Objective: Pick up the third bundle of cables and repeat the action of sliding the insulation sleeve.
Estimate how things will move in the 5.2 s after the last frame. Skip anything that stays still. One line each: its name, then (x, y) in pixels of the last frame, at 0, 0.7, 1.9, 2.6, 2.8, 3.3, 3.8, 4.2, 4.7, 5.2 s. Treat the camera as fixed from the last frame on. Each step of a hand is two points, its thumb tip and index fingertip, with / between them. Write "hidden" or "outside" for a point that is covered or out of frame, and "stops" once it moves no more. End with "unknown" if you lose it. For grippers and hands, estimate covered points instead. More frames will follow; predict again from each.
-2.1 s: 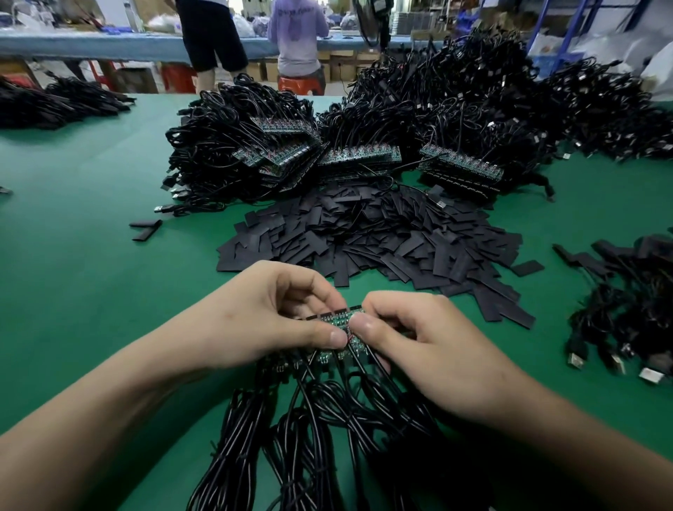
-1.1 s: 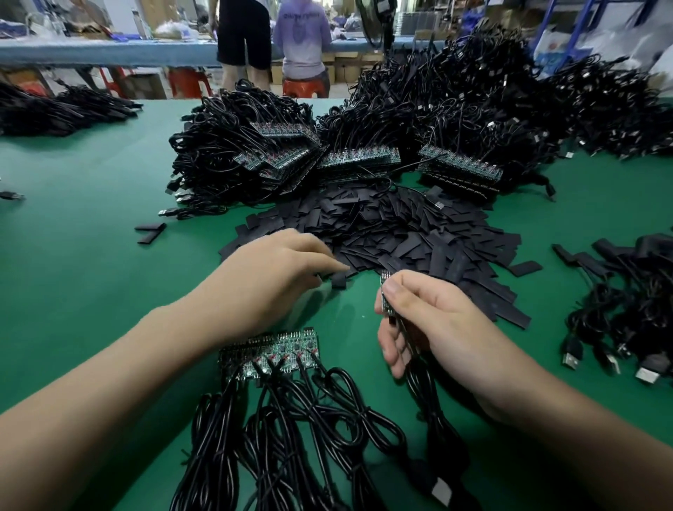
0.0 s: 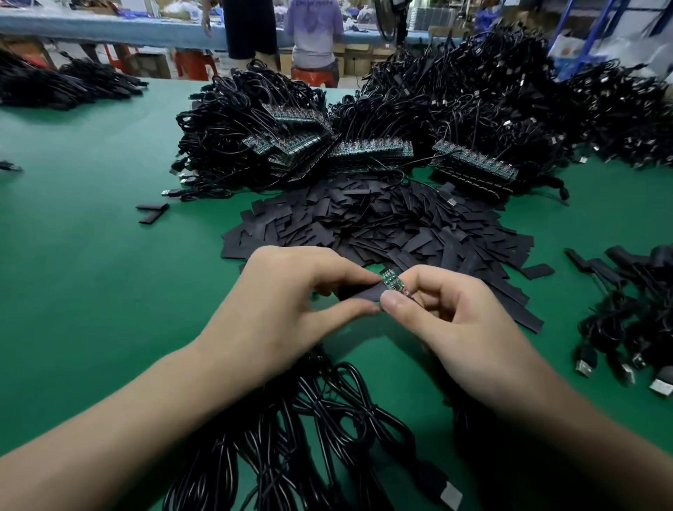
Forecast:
bundled black USB cable: (468, 421) (459, 412) (475, 404) (467, 395) (466, 390) (454, 380) (424, 378) (411, 383) (411, 384) (607, 327)
black insulation sleeve: (361, 293) (348, 290) (351, 294) (354, 292) (354, 288) (351, 283) (352, 256) (357, 254) (360, 257) (548, 227)
left hand: (378, 309)/(378, 280) (359, 305)/(367, 280) (364, 302)/(371, 284) (363, 299)/(371, 278) (362, 295)/(370, 275) (361, 290)/(369, 269) (361, 276)/(352, 228) (371, 289)/(357, 224) (373, 295)/(359, 230) (357, 320)/(318, 320)
right hand: (386, 289)/(386, 315) (389, 295)/(376, 326) (386, 305)/(390, 298) (388, 302)/(392, 306) (388, 299)/(393, 303) (391, 296)/(389, 294) (380, 299)/(377, 289) (379, 308)/(362, 294) (377, 304)/(370, 289) (567, 238)/(563, 232)

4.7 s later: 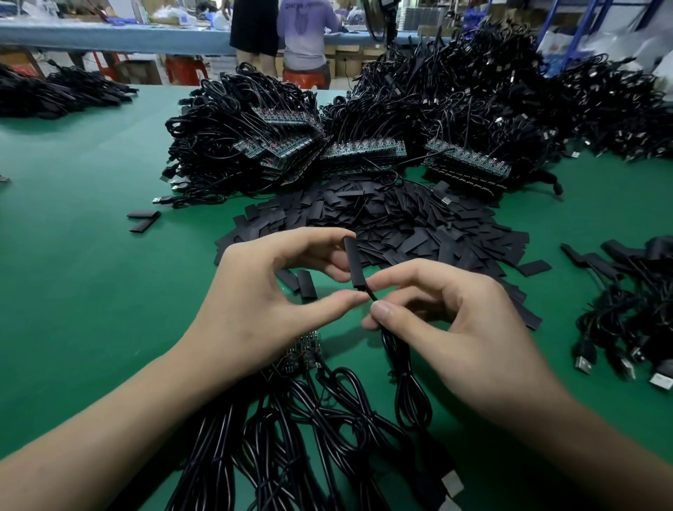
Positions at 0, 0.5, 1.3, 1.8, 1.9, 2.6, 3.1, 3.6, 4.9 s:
circuit board strip with black cables: (274, 426) (274, 426) (289, 429) (296, 429) (297, 426) (289, 415) (263, 424) stops
bundled black USB cable: (410, 392) (607, 323) (658, 344) (670, 316) outside outside outside outside hidden
bundled black USB cable: hidden hidden (391, 443) (396, 442) (397, 439) (397, 435) (402, 412) (457, 403) (436, 383)
black insulation sleeve: (354, 261) (543, 223) (606, 256) stops
black insulation sleeve: hidden hidden hidden hidden hidden hidden (307, 285) (304, 290) (335, 283)
left hand: (370, 298)/(354, 233) (354, 325)/(315, 325) (306, 354)/(338, 323) (320, 349)/(343, 330) (325, 348)/(342, 327) (330, 327)/(337, 333) (295, 283)/(320, 272) (313, 286)/(319, 288) (344, 293)/(349, 275)
right hand: (374, 307)/(366, 292) (563, 233)/(559, 228) (653, 295)/(595, 261) (523, 237)/(506, 217) (412, 255)/(408, 273) (343, 298)/(359, 352) (389, 264)/(362, 306) (382, 273)/(380, 323) (373, 297)/(367, 314)

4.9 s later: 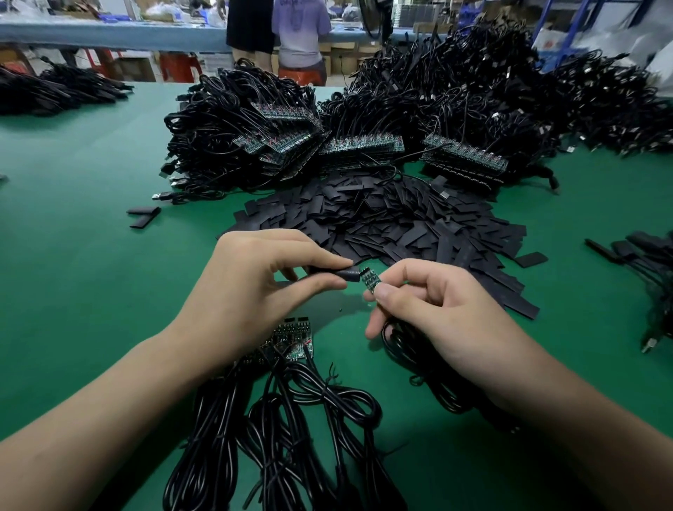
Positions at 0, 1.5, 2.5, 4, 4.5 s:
bundled black USB cable: (436, 369) (464, 372) (443, 362) (410, 337) (406, 333)
black insulation sleeve: (336, 273) (341, 307) (349, 302) (347, 258) (349, 257)
left hand: (345, 283)/(350, 265) (348, 321)/(361, 299) (360, 308)/(364, 289) (359, 277)/(354, 226) (359, 281)/(350, 226)
right hand: (374, 287)/(369, 303) (377, 307)/(376, 326) (366, 306)/(367, 334) (369, 294)/(358, 280) (369, 292)/(356, 280)

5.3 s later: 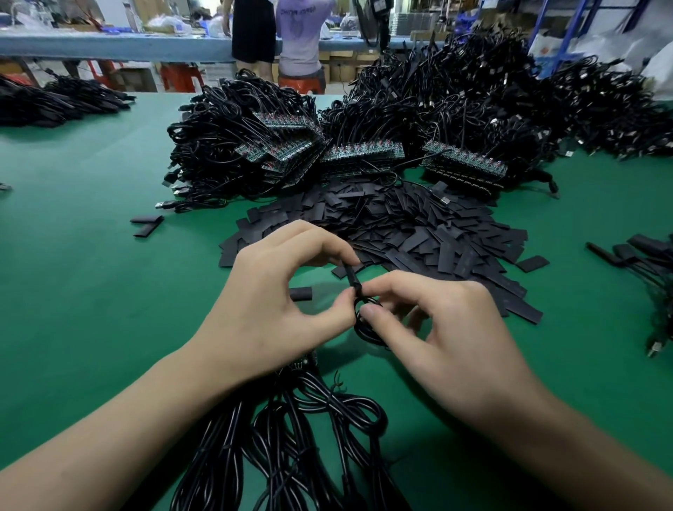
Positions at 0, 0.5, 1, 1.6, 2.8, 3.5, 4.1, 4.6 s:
circuit board strip with black cables: (271, 418) (271, 418) (271, 418) (271, 418) (287, 399) (257, 409) stops
bundled black USB cable: (397, 342) (402, 345) (539, 260) (607, 269) stops
bundled black USB cable: (357, 433) (357, 433) (357, 433) (357, 433) (425, 424) (481, 410) (489, 412) (502, 414)
black insulation sleeve: (352, 277) (356, 274) (514, 161) (590, 235) stops
black insulation sleeve: (299, 294) (299, 294) (299, 294) (299, 294) hidden (312, 292) (353, 293) (343, 283)
left hand: (350, 288)/(355, 265) (364, 283)/(358, 256) (303, 263)/(319, 249) (318, 311)/(294, 305) (331, 304)/(319, 316) (317, 299)/(310, 293) (378, 310)/(371, 282) (359, 300)/(357, 281)
right hand: (364, 309)/(355, 302) (371, 307)/(360, 301) (521, 198)/(505, 201) (406, 272)/(401, 266) (381, 272)/(386, 316) (380, 280)/(383, 313) (378, 289)/(384, 313) (381, 297)/(391, 328)

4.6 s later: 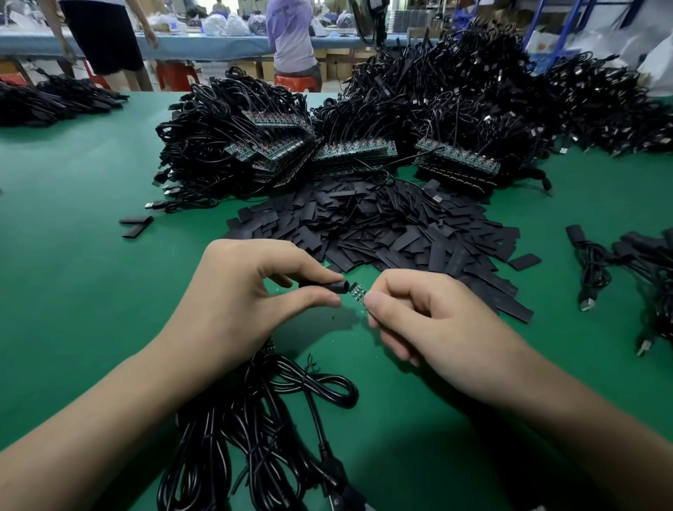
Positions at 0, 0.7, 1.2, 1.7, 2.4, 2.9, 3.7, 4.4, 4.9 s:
circuit board strip with black cables: (242, 412) (242, 412) (242, 412) (242, 412) (242, 412) (242, 412) (254, 402) (299, 384) (296, 375)
bundled black USB cable: (489, 416) (485, 412) (470, 391) (460, 380) (438, 377) (456, 347) (644, 316) (644, 289) (644, 289)
bundled black USB cable: hidden hidden hidden hidden hidden hidden (289, 441) (326, 408) (330, 412)
black insulation sleeve: (327, 284) (334, 319) (334, 303) (335, 298) (338, 268) (379, 238) (579, 235) (588, 235) (588, 235)
left hand: (344, 302)/(343, 282) (350, 331)/(352, 313) (352, 315)/(352, 294) (352, 308)/(351, 288) (348, 287)/(340, 239) (333, 268)/(333, 226) (280, 331)/(274, 321) (323, 287)/(317, 277) (333, 290)/(333, 274)
right hand: (367, 299)/(378, 329) (356, 321)/(363, 350) (365, 305)/(376, 326) (371, 302)/(371, 318) (367, 300)/(359, 297) (404, 269)/(395, 261) (570, 283)/(583, 292) (336, 337)/(356, 321) (359, 275)/(361, 288)

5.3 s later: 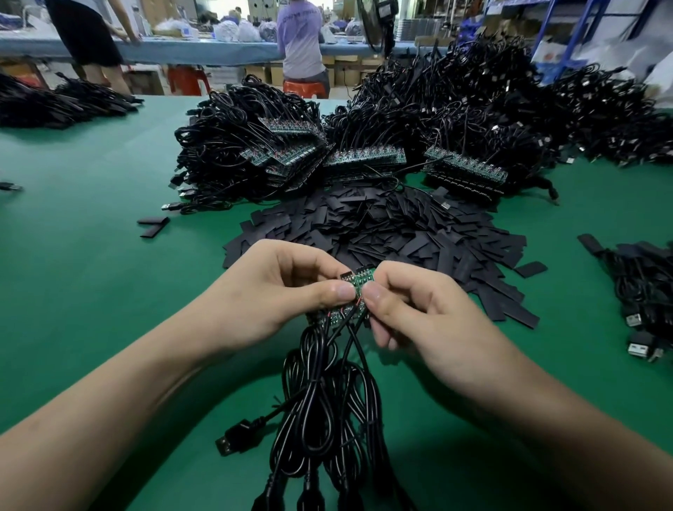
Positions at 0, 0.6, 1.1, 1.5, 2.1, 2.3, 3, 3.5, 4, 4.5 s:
circuit board strip with black cables: (318, 379) (299, 379) (293, 394) (308, 404) (256, 401) stops
bundled black USB cable: (354, 416) (367, 368) (379, 340) (409, 393) (477, 371) (472, 382) (475, 377) (477, 375) (477, 382) (471, 381)
black insulation sleeve: hidden hidden hidden hidden hidden (358, 268) (377, 292) (352, 275) (358, 293) (364, 298)
left hand: (351, 295)/(360, 294) (329, 286)/(334, 291) (325, 298)/(335, 311) (352, 318)/(367, 317) (329, 274)/(337, 275) (354, 269)/(374, 255) (383, 278)/(380, 284) (363, 289)/(363, 268) (369, 309)/(372, 286) (373, 310)/(379, 288)
right hand: (360, 290)/(380, 328) (396, 257)/(382, 289) (426, 233)/(408, 257) (376, 269)/(375, 292) (399, 283)/(400, 316) (394, 298)/(390, 318) (389, 280)/(385, 304) (399, 275)/(395, 309) (389, 295)/(391, 331) (384, 298)/(385, 328)

